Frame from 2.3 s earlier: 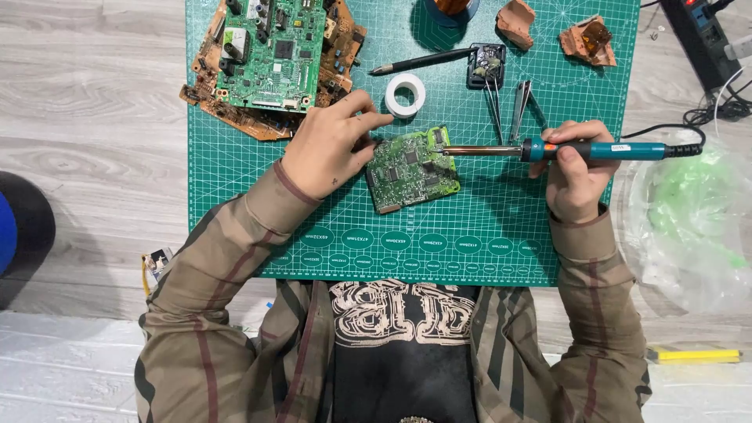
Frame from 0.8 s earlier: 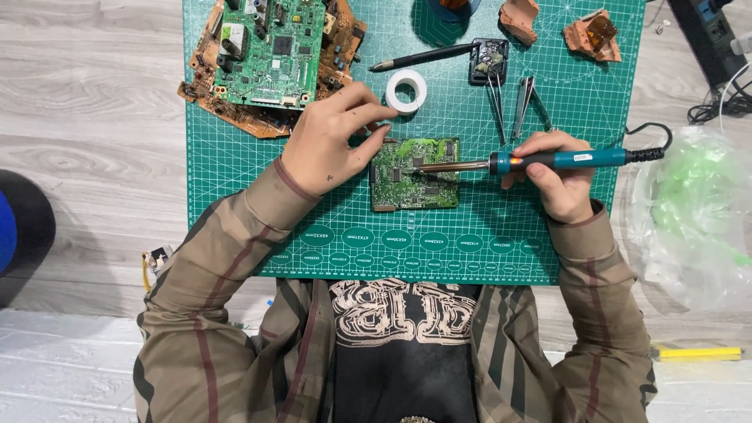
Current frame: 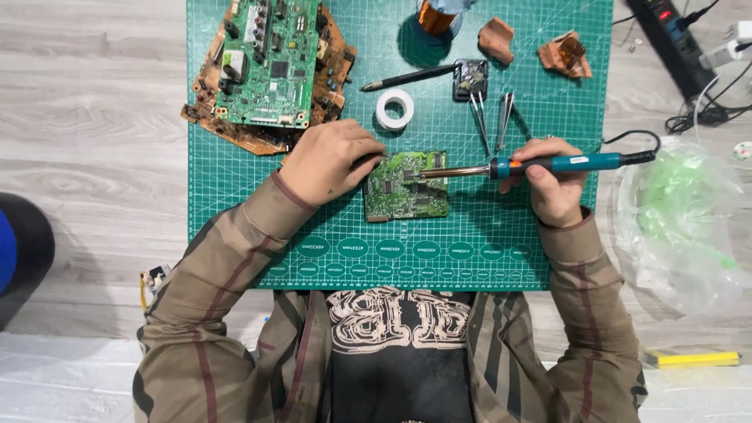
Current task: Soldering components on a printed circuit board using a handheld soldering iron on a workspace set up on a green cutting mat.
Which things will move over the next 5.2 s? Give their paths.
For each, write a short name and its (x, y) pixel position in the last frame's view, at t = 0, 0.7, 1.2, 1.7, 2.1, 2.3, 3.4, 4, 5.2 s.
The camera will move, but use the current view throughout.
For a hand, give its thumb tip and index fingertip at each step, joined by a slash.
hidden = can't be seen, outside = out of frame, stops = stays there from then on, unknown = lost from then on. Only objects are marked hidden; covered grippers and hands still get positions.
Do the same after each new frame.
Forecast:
small green circuit board: (407, 186) (404, 184) (405, 176) (408, 169) stops
left hand: (381, 155)/(380, 154) (375, 157)/(378, 154) (371, 143)/(382, 139) stops
right hand: (533, 167)/(519, 159) (541, 163)/(529, 157) (522, 175)/(509, 170) (522, 172)/(507, 166) (520, 168)/(506, 163) (518, 167)/(507, 163) (517, 166)/(508, 162) (515, 168)/(505, 164) (520, 163)/(511, 162)

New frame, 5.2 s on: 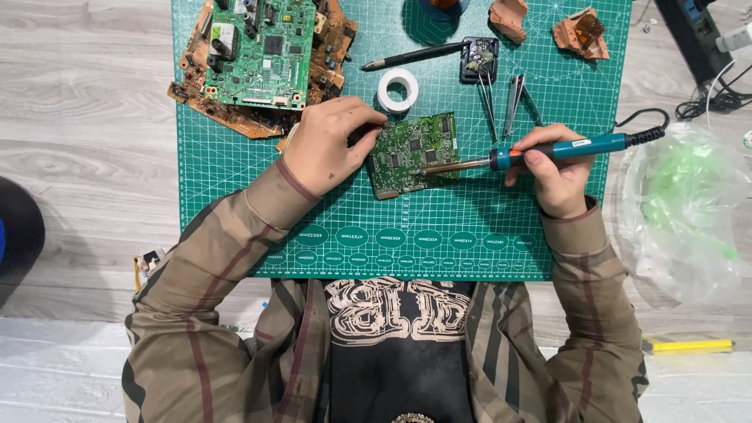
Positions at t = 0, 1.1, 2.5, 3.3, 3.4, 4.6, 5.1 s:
teal soldering iron: (529, 155) (530, 157) (533, 154) (539, 152) stops
right hand: (530, 149)/(520, 147) (532, 150)/(521, 150) (534, 147)/(525, 148) (542, 144)/(531, 145) (543, 145)/(530, 147) (548, 141)/(536, 142) (548, 142)/(538, 143)

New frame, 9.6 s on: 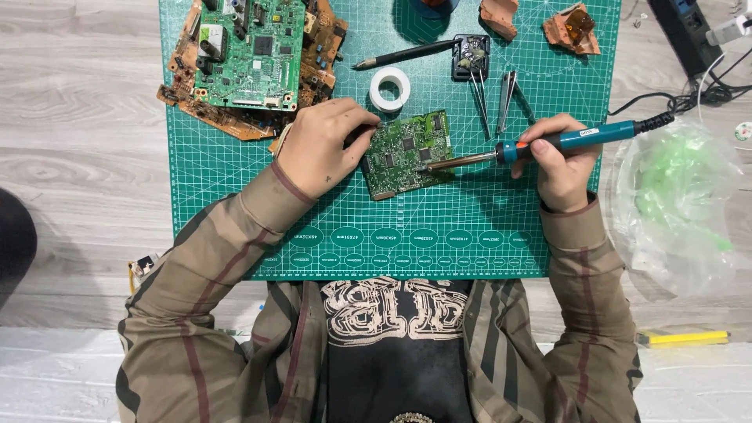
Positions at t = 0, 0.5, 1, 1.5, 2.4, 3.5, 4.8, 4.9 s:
teal soldering iron: (532, 147) (533, 145) (531, 140) (529, 135) (554, 125) (577, 116) (570, 131) (568, 131)
left hand: (369, 126)/(375, 125) (366, 126)/(374, 124) (369, 126)/(376, 123) (368, 125)/(375, 121) (367, 127)/(374, 122) (367, 128)/(381, 121) (379, 133)/(383, 123) (380, 138)/(385, 126)
right hand: (539, 137)/(528, 139) (538, 136)/(527, 137) (533, 133)/(525, 133) (535, 129)/(525, 127) (571, 113)/(553, 113) (595, 105)/(574, 107) (587, 126)/(574, 120) (584, 126)/(572, 120)

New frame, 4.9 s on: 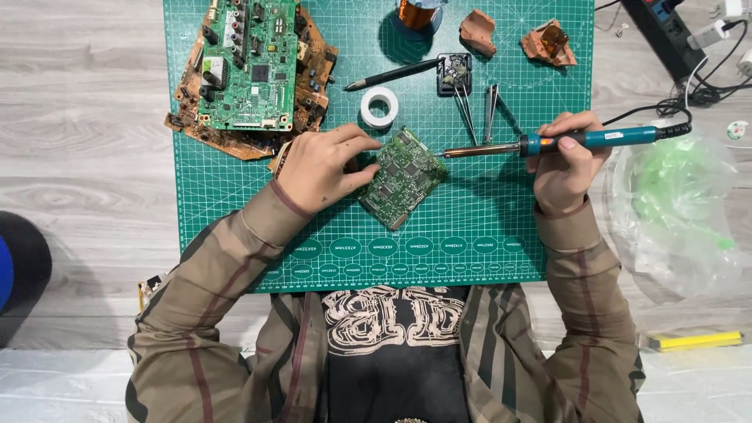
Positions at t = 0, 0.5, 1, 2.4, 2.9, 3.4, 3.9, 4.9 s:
teal soldering iron: (552, 143) (544, 143) (544, 141) (532, 140) (531, 142) (537, 144) stops
left hand: (373, 161)/(376, 149) (366, 172)/(379, 154) (370, 180)/(384, 150) (376, 206)/(382, 151) (358, 195)/(386, 150) (352, 185)/(387, 145) stops
right hand: (567, 137)/(556, 132) (556, 135)/(545, 136) (554, 129)/(545, 133) (540, 132)/(529, 132) (537, 133)/(527, 136) (544, 133)/(536, 137) (545, 132)/(536, 136) (550, 127)/(539, 134)

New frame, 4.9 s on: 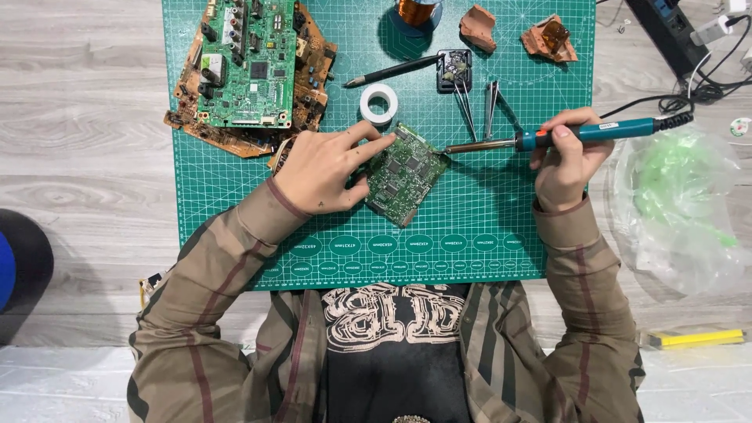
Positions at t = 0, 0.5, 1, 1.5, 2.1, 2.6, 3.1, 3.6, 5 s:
teal soldering iron: (552, 137) (546, 135) (548, 131) (559, 137) (558, 138) (560, 139) (557, 140) (557, 138) (510, 158)
left hand: (358, 177)/(390, 139) (359, 181)/(393, 143) (367, 191)/(399, 162) (364, 178)/(402, 156) (357, 145)/(355, 107) (364, 146)/(363, 142) (371, 160)/(380, 153) (370, 156)/(371, 152) (384, 190)/(376, 194)
right hand: (561, 124)/(550, 130) (553, 121)/(541, 128) (556, 117)/(544, 123) (576, 122)/(566, 126) (574, 123)/(564, 127) (576, 124)/(569, 125) (573, 124)/(565, 125) (572, 121)/(564, 125) (519, 147)/(507, 150)

